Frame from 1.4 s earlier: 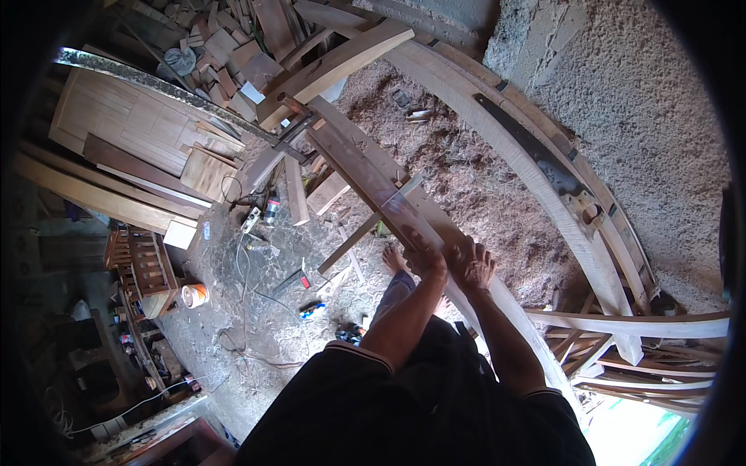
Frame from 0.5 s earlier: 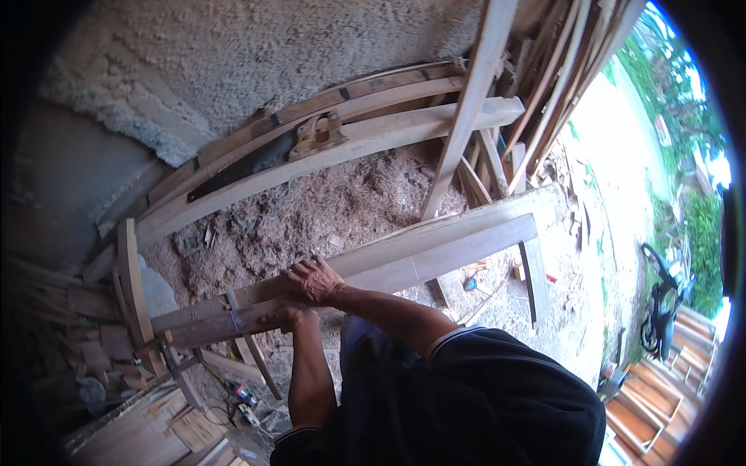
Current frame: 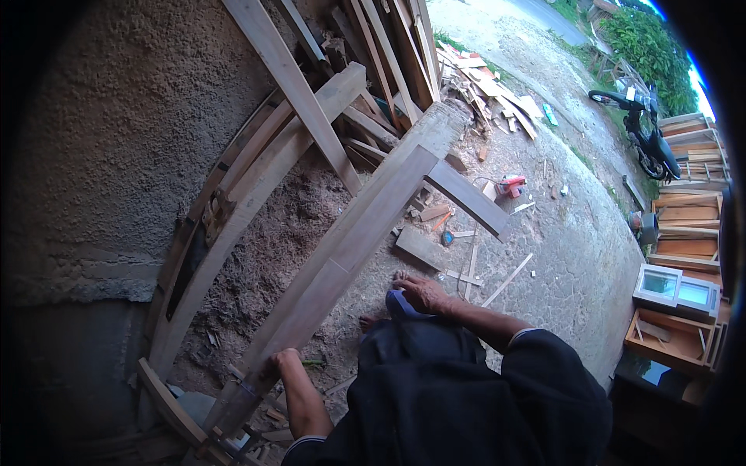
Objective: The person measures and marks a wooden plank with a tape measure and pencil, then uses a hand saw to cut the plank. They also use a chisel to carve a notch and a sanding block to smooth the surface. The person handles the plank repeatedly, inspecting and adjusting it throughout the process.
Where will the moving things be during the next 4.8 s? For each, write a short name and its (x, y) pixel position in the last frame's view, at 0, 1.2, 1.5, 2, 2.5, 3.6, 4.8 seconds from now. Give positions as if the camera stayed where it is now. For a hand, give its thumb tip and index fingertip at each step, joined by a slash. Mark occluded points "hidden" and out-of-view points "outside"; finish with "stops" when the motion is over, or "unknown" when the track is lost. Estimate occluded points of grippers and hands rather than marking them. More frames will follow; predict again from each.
small pale wooden wedge: hidden hidden hidden hidden hidden (482, 158) (319, 345)
left hand: (269, 337)/(272, 344) (418, 153)/(388, 131) (429, 160)/(396, 127) (431, 181)/(390, 161) (440, 180)/(399, 155) (471, 150)/(459, 140) (326, 351)/(322, 353)
right hand: (405, 298)/(397, 285) (491, 227)/(488, 225) (472, 220)/(469, 221) (431, 220)/(429, 221) (429, 221)/(427, 222) (491, 152)/(480, 156) (415, 178)/(401, 162)

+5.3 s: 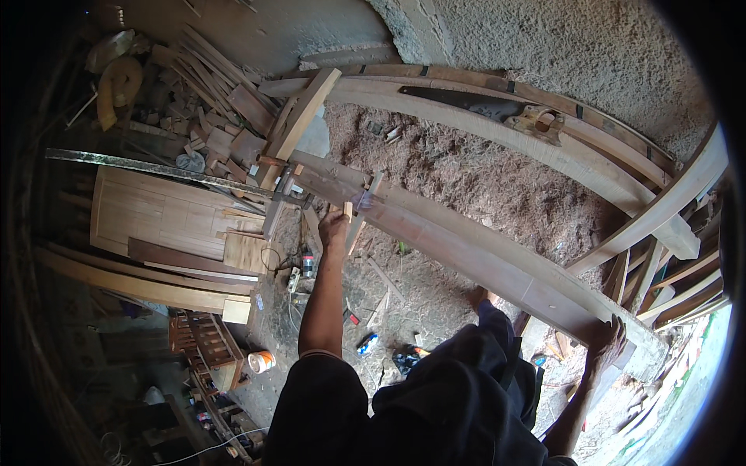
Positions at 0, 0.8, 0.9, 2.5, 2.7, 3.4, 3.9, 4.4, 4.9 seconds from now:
small pale wooden wedge: (347, 211) (360, 201) stops
left hand: (348, 214)/(344, 211) (361, 209)/(358, 207) (361, 209)/(358, 208) (364, 204)/(356, 194) (359, 206)/(340, 201) (403, 217)/(402, 233) (396, 220)/(391, 236) (402, 201)/(393, 215) (403, 194)/(389, 203)
right hand: (606, 325)/(616, 316) (602, 305)/(608, 294) (602, 306)/(608, 295) (596, 303)/(605, 289) (597, 301)/(604, 287) (599, 303)/(604, 290) (590, 304)/(600, 292) (523, 357)/(535, 348) (432, 404)/(436, 401)

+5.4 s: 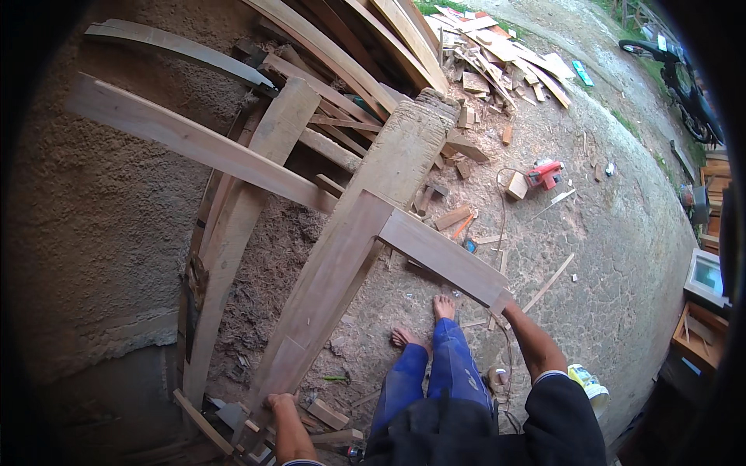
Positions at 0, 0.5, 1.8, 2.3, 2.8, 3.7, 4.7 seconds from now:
hatchet with wooden handle: (431, 193) hidden hidden (309, 167) (211, 350) (246, 420) (213, 404)
left hand: (263, 394)/(277, 401) (307, 286)/(302, 278) (337, 256)/(322, 249) (283, 395)/(311, 392) (279, 390)/(307, 382) stops
right hand: (484, 291)/(483, 286) (451, 226)/(450, 223) (522, 167)/(508, 161) (274, 261)/(269, 200) (221, 379)/(224, 370) (252, 408)/(241, 419) (237, 417)/(225, 423)

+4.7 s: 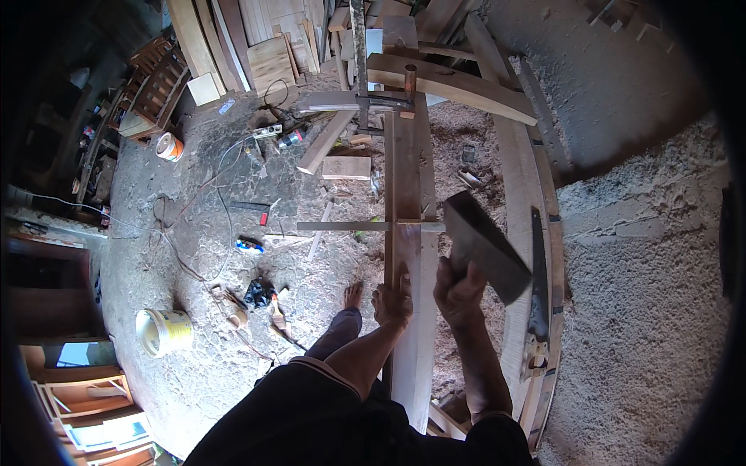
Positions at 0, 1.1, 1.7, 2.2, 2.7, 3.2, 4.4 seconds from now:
hatchet with wooden handle: (478, 248) (418, 223) (407, 224) (495, 250) (444, 229) (427, 329) (297, 420)
left hand: (408, 275)/(385, 289) (409, 271)/(387, 284) (409, 276)/(388, 291) (408, 276)/(386, 289) (409, 276)/(386, 289) (394, 271)/(382, 272) (399, 248)/(397, 246)
right hand: (435, 261)/(449, 243) (420, 259)/(423, 231) (416, 258)/(417, 228) (443, 262)/(464, 235) (428, 252)/(438, 225) (399, 359)/(433, 343) (325, 400)/(320, 394)

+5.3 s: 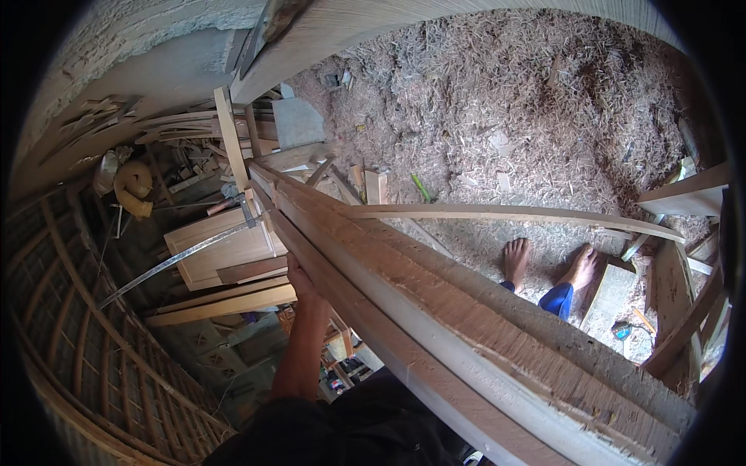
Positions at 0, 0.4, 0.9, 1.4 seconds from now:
hatchet with wooden handle: (480, 388) (478, 365) (366, 299) (384, 203)
left hand: (288, 249)/(307, 232) (307, 244)/(329, 223) (357, 236)/(383, 234) (359, 250)/(373, 243)
right hand: (500, 381)/(503, 378) (463, 403)/(479, 395) (383, 361)/(380, 340) (407, 265)/(410, 219)

